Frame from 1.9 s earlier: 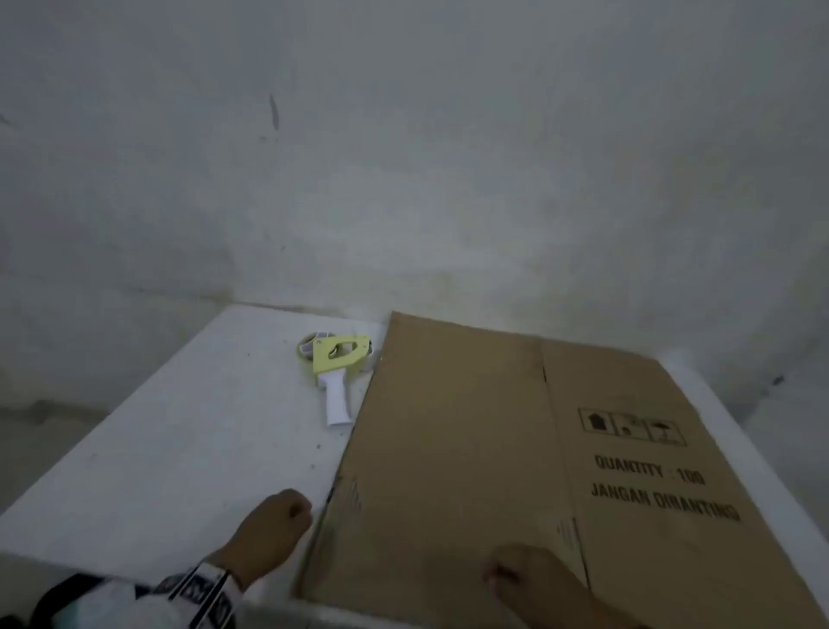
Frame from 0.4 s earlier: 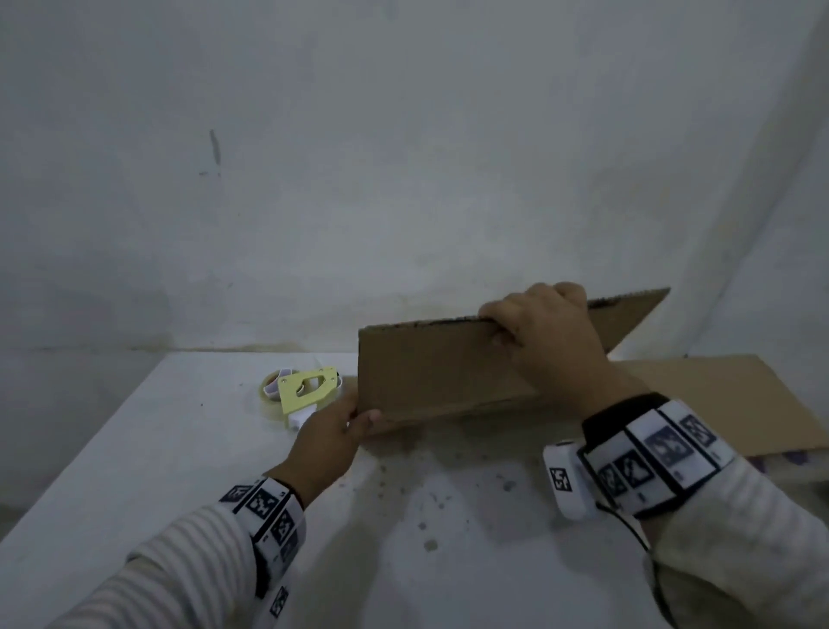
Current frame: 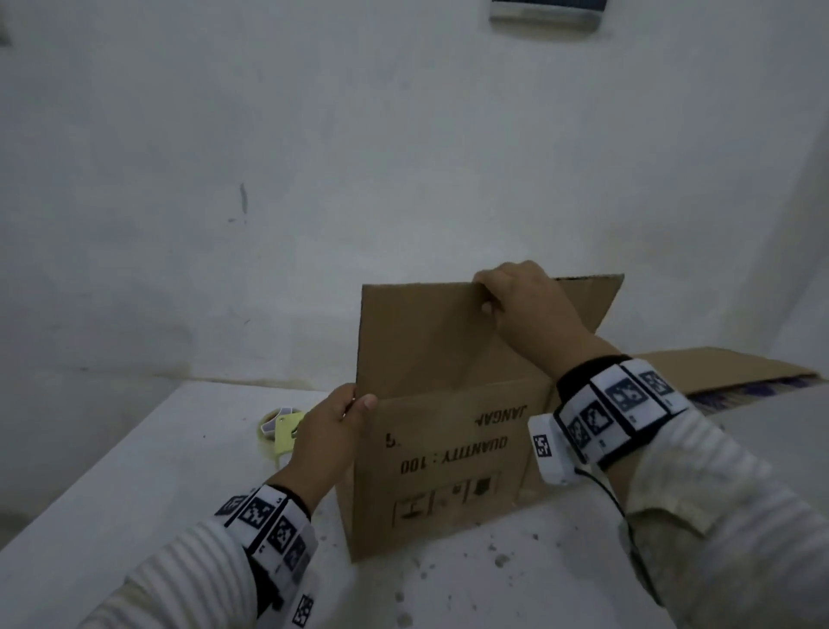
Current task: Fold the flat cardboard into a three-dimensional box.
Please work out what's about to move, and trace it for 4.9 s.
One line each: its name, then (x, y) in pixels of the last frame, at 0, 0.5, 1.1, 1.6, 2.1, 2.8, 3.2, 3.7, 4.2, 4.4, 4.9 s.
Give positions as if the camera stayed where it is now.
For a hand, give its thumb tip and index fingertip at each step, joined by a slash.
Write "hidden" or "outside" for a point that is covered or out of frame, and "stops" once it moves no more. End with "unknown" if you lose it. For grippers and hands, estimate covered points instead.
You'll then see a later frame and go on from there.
brown cardboard box: (486, 415) (489, 413) (479, 422) (482, 412) (471, 415) (526, 417) (530, 426) (527, 421) (530, 409) (528, 417) (535, 427)
left hand: (372, 392)/(376, 400) (362, 419)/(364, 398) (343, 371)/(367, 382) (350, 372)/(356, 389) (361, 386)/(335, 339) (453, 399)/(440, 367) (473, 389)/(448, 374) (542, 381)/(522, 368) (550, 385)/(534, 384) (556, 389)/(536, 386) (568, 399)/(561, 397)
right hand: (492, 297)/(474, 282) (467, 328)/(444, 283) (465, 363)/(463, 368) (432, 483)/(435, 457) (416, 433)/(431, 383) (481, 397)/(474, 363) (550, 423)/(549, 382) (564, 416)/(559, 373) (579, 369)/(586, 339) (582, 373)/(580, 362) (598, 376)/(606, 350)

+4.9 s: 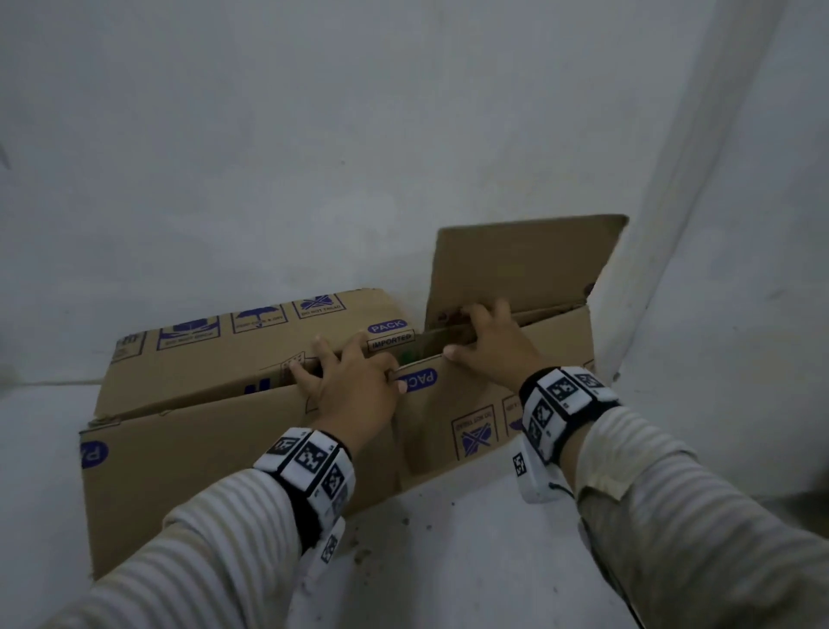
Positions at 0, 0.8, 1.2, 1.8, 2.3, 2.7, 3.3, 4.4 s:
brown cardboard box: (389, 409) (404, 417) (408, 432) (407, 456) (405, 467) (391, 480) (382, 490) (387, 492)
left hand: (406, 379)/(402, 375) (418, 420)/(426, 436) (378, 444)/(376, 461) (306, 451)/(297, 459) (266, 481)/(242, 495) (228, 487)/(207, 510) (205, 469)/(196, 501) (168, 495)/(135, 455)
right hand: (448, 346)/(464, 313) (546, 344)/(573, 359) (578, 361)/(604, 374) (600, 417)/(605, 435) (595, 417)/(597, 428) (586, 428)/(589, 434) (570, 438)/(563, 432) (231, 507)/(248, 500)

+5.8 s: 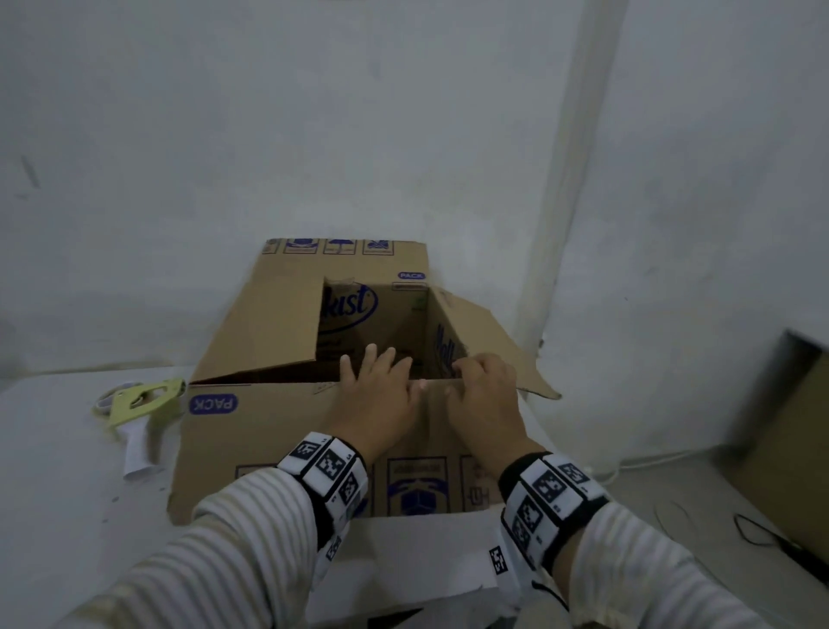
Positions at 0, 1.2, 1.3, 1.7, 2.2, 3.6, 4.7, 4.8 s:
brown cardboard box: (356, 383) (335, 386) (335, 387) (347, 383) (348, 386) (331, 385) (345, 361) (343, 362)
left hand: (420, 375)/(410, 353) (346, 406)/(295, 350) (334, 407)/(296, 352) (214, 412)/(239, 367) (172, 412)/(218, 377) (198, 313)/(207, 299) (279, 249)/(269, 255) (279, 247)/(276, 256)
right hand: (454, 387)/(454, 369) (393, 390)/(387, 359) (378, 398)/(371, 367) (291, 466)/(284, 397) (275, 516)/(237, 447) (300, 310)/(328, 315) (380, 243)/(388, 242) (377, 245)/(382, 241)

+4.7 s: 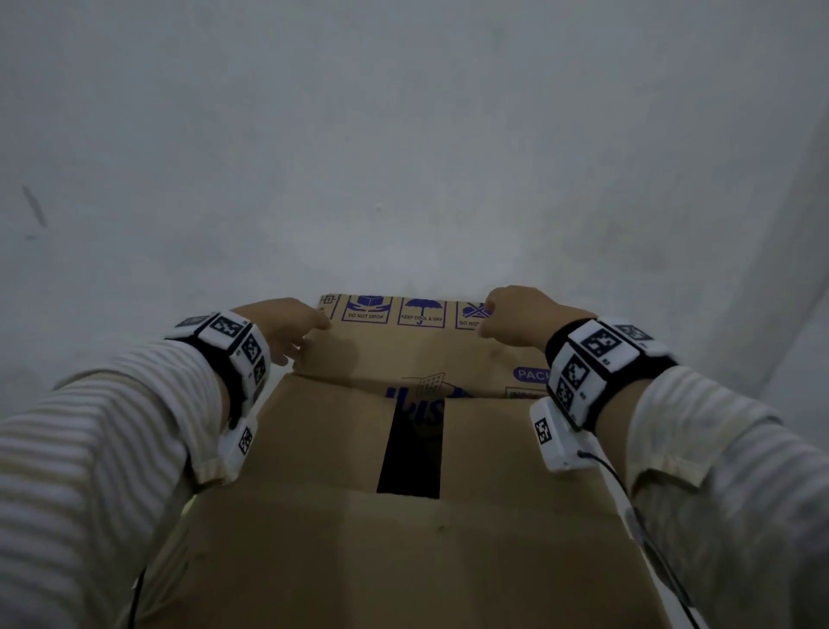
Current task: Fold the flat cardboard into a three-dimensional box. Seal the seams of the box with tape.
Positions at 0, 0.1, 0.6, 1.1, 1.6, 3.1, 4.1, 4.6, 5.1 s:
brown cardboard box: (414, 480) (413, 482) (436, 488) (460, 552) (466, 554) (455, 557) stops
yellow tape dispenser: (140, 523) (140, 523) (140, 523) (140, 523) hidden (137, 510) (84, 358) (153, 347) (182, 342)
left hand: (328, 326)/(316, 328) (329, 323)/(325, 330) (281, 293)/(287, 298) (254, 465)/(276, 427) (218, 495)/(248, 468) (66, 543)/(89, 529) (87, 408)/(112, 415) (119, 419)/(152, 414) (130, 415)/(169, 415)
right hand: (485, 324)/(495, 316) (480, 328)/(487, 314) (463, 307)/(472, 310) (416, 489)/(435, 474) (309, 509)/(356, 464) (106, 572)/(125, 569) (69, 405)/(88, 409) (183, 409)/(193, 415) (217, 418)/(221, 420)

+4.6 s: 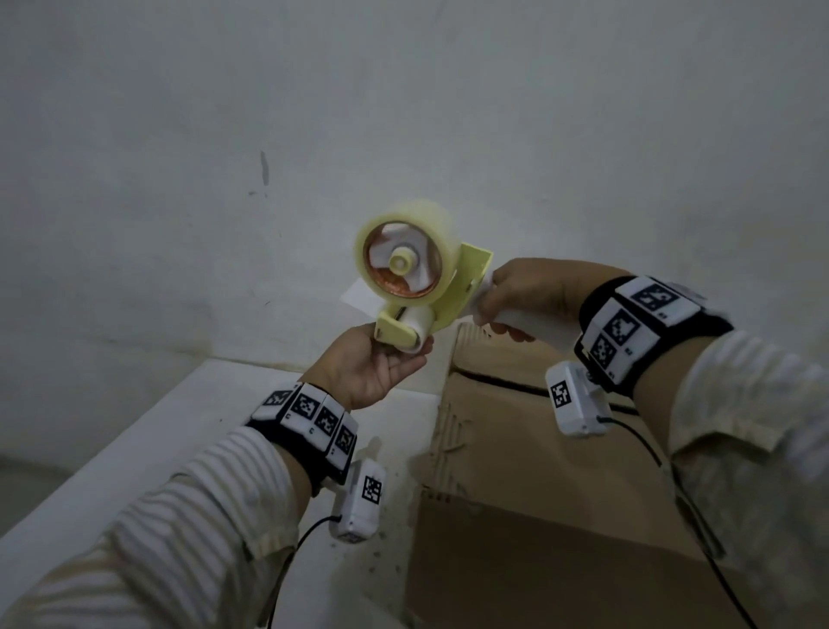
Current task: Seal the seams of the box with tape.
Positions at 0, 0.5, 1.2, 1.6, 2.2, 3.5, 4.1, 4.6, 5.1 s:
brown cardboard box: (551, 499) (551, 499) (551, 499) (551, 499) (551, 499) (568, 523) (546, 501) (536, 502) (531, 510)
yellow tape dispenser: (425, 279) (450, 277) (458, 291) (483, 302) (488, 325) (486, 329) (482, 325) (502, 336) (501, 334)
left hand: (390, 329)/(420, 327) (407, 325)/(437, 328) (433, 364)/(439, 362) (429, 361)/(433, 364) (437, 370)/(433, 376) (442, 388)/(448, 401) (468, 388)/(450, 393) (497, 436)/(468, 424) (493, 422)/(456, 386)
right hand: (480, 318)/(487, 323) (503, 328)/(511, 328) (519, 339)/(519, 337) (548, 346)/(547, 346) (552, 358)/(550, 357) (548, 380)/(546, 378) (541, 375)/(551, 373) (566, 391)/(564, 378) (564, 393)/(556, 372)

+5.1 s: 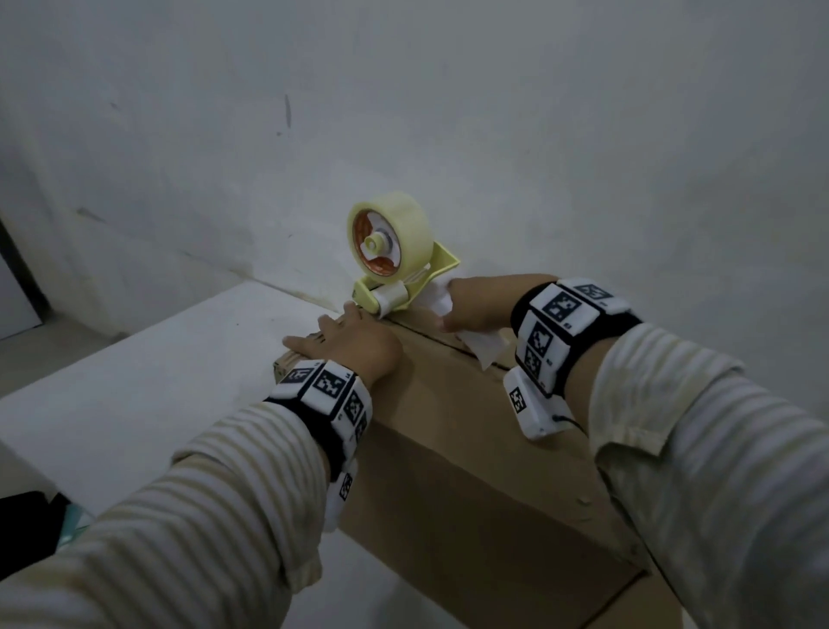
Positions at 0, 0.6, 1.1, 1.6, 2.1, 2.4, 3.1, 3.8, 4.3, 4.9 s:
brown cardboard box: (466, 460) (498, 463) (505, 482) (516, 481) (544, 497) (551, 501) (609, 544) (629, 542) (626, 539) (722, 588)
yellow tape dispenser: (404, 262) (464, 287) (467, 297) (551, 322) (555, 328) (633, 352) (665, 365) (731, 377) (756, 390) (821, 455)
left hand: (373, 336)/(363, 305) (373, 336)/(357, 313) (419, 342)/(395, 329) (402, 344)/(382, 333) (472, 365)/(457, 339) (461, 365)/(449, 339) (590, 432)/(531, 375) (677, 513)/(598, 404) (652, 487)/(601, 413) (678, 479)/(611, 407)
right hand: (433, 319)/(451, 307) (508, 349)/(515, 325) (515, 359)/(518, 343) (616, 397)/(601, 374) (619, 402)/(600, 372) (702, 433)/(690, 420) (731, 460)/(713, 431) (808, 482)/(815, 476) (816, 501)/outside outside

